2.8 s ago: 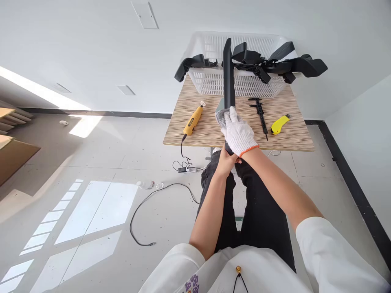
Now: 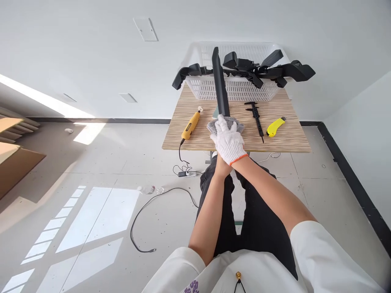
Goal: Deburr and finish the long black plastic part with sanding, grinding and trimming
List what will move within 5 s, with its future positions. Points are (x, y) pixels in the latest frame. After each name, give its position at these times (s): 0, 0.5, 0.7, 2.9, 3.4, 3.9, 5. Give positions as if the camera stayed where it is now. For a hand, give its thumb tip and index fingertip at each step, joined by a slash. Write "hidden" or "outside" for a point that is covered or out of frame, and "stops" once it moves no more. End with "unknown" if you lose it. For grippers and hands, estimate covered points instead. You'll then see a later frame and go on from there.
long black plastic part: hidden (225, 99) (225, 111) (223, 101) (224, 102) (225, 103) (226, 99)
gray cloth: (225, 125) (223, 94) (220, 88) (237, 139) (233, 130) (236, 139) (234, 130)
right hand: (211, 135)/(218, 120) (214, 109)/(215, 90) (213, 101)/(214, 83) (219, 148)/(221, 136) (215, 131)/(223, 115) (215, 146)/(221, 135) (217, 133)/(220, 125)

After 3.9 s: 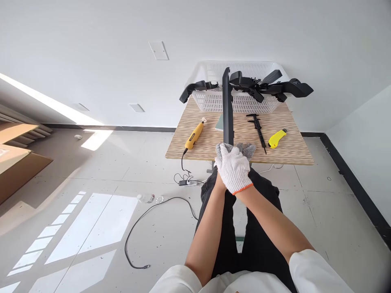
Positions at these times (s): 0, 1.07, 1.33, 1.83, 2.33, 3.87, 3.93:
long black plastic part: (228, 116) (228, 112) (228, 113) (222, 114) (221, 116) (219, 113) (219, 111)
gray cloth: (238, 150) (237, 142) (228, 135) (236, 148) (242, 150) (239, 143) (239, 141)
left hand: (235, 165)/(231, 160) (244, 165)/(234, 154) stops
right hand: (217, 156)/(224, 146) (219, 144)/(222, 136) (218, 138)/(218, 133) (235, 148)/(232, 143) (241, 147)/(232, 143) (217, 152)/(227, 153) (216, 149)/(226, 152)

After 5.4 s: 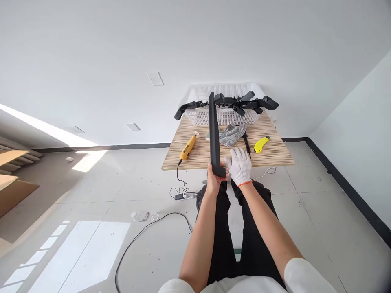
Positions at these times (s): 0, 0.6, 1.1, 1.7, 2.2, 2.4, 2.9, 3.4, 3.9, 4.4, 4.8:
black caliper: (246, 142) (246, 142) (241, 142) (250, 129) (222, 131) (220, 128) (211, 121) (217, 128) (220, 128) stops
left hand: (210, 160)/(223, 165) (234, 169)/(227, 170) (234, 169)/(226, 170) (225, 165)/(226, 172) (230, 166)/(227, 174) (230, 166)/(228, 174) (230, 165)/(230, 173) (230, 167)/(228, 174) (231, 172)/(230, 172) (231, 173)/(230, 174) (231, 175)/(230, 174)
right hand: (227, 156)/(231, 148) (239, 153)/(244, 152) (240, 152)/(243, 153) (239, 151)/(241, 157) (225, 146)/(226, 152) (223, 142)/(223, 148) (211, 129)/(214, 130) (221, 136)/(224, 140) (225, 139)/(225, 140) (225, 139)/(224, 138) (222, 140)/(224, 137)

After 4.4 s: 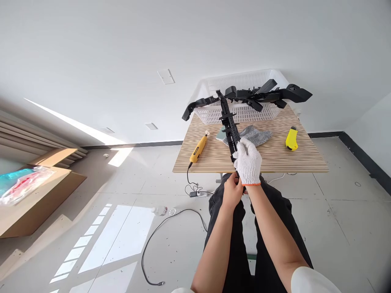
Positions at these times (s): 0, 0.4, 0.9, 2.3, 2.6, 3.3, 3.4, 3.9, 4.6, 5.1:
black caliper: (233, 130) (233, 130) (257, 124) hidden (233, 128) (232, 129) (232, 130) (232, 131) (233, 130) (254, 147)
left hand: (245, 180)/(244, 181) (245, 182)/(244, 181) (245, 172)/(243, 179) stops
right hand: (239, 142)/(238, 139) (235, 143)/(238, 139) (241, 134)/(240, 132) unknown

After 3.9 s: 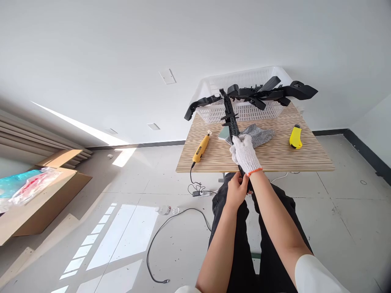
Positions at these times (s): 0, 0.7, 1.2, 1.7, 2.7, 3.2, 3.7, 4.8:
long black plastic part: (235, 137) (235, 137) (235, 136) (235, 134) (235, 133) (234, 133) (234, 135) (220, 98)
black caliper: (235, 130) (236, 129) (258, 146) (250, 165) (249, 166) (248, 166) (266, 160) (278, 161)
left hand: (248, 174)/(247, 179) (248, 174)/(248, 178) (248, 172)/(247, 179) (247, 172)/(248, 179) (248, 172)/(248, 179) (247, 172)/(248, 178) (248, 172)/(247, 177) (196, 96)/(187, 91)
right hand: (232, 135)/(239, 138) (234, 136)/(239, 135) (258, 156)/(262, 147) (251, 175)/(254, 169) (249, 175)/(256, 180) (248, 175)/(255, 179) (264, 172)/(268, 175) (279, 167)/(275, 178)

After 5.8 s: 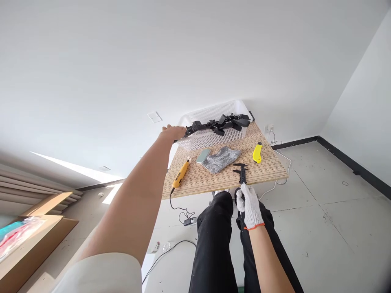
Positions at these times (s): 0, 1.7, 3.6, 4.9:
black caliper: (243, 177) (239, 178) hidden (225, 142)
long black plastic part: hidden (165, 99) (214, 198) (217, 198)

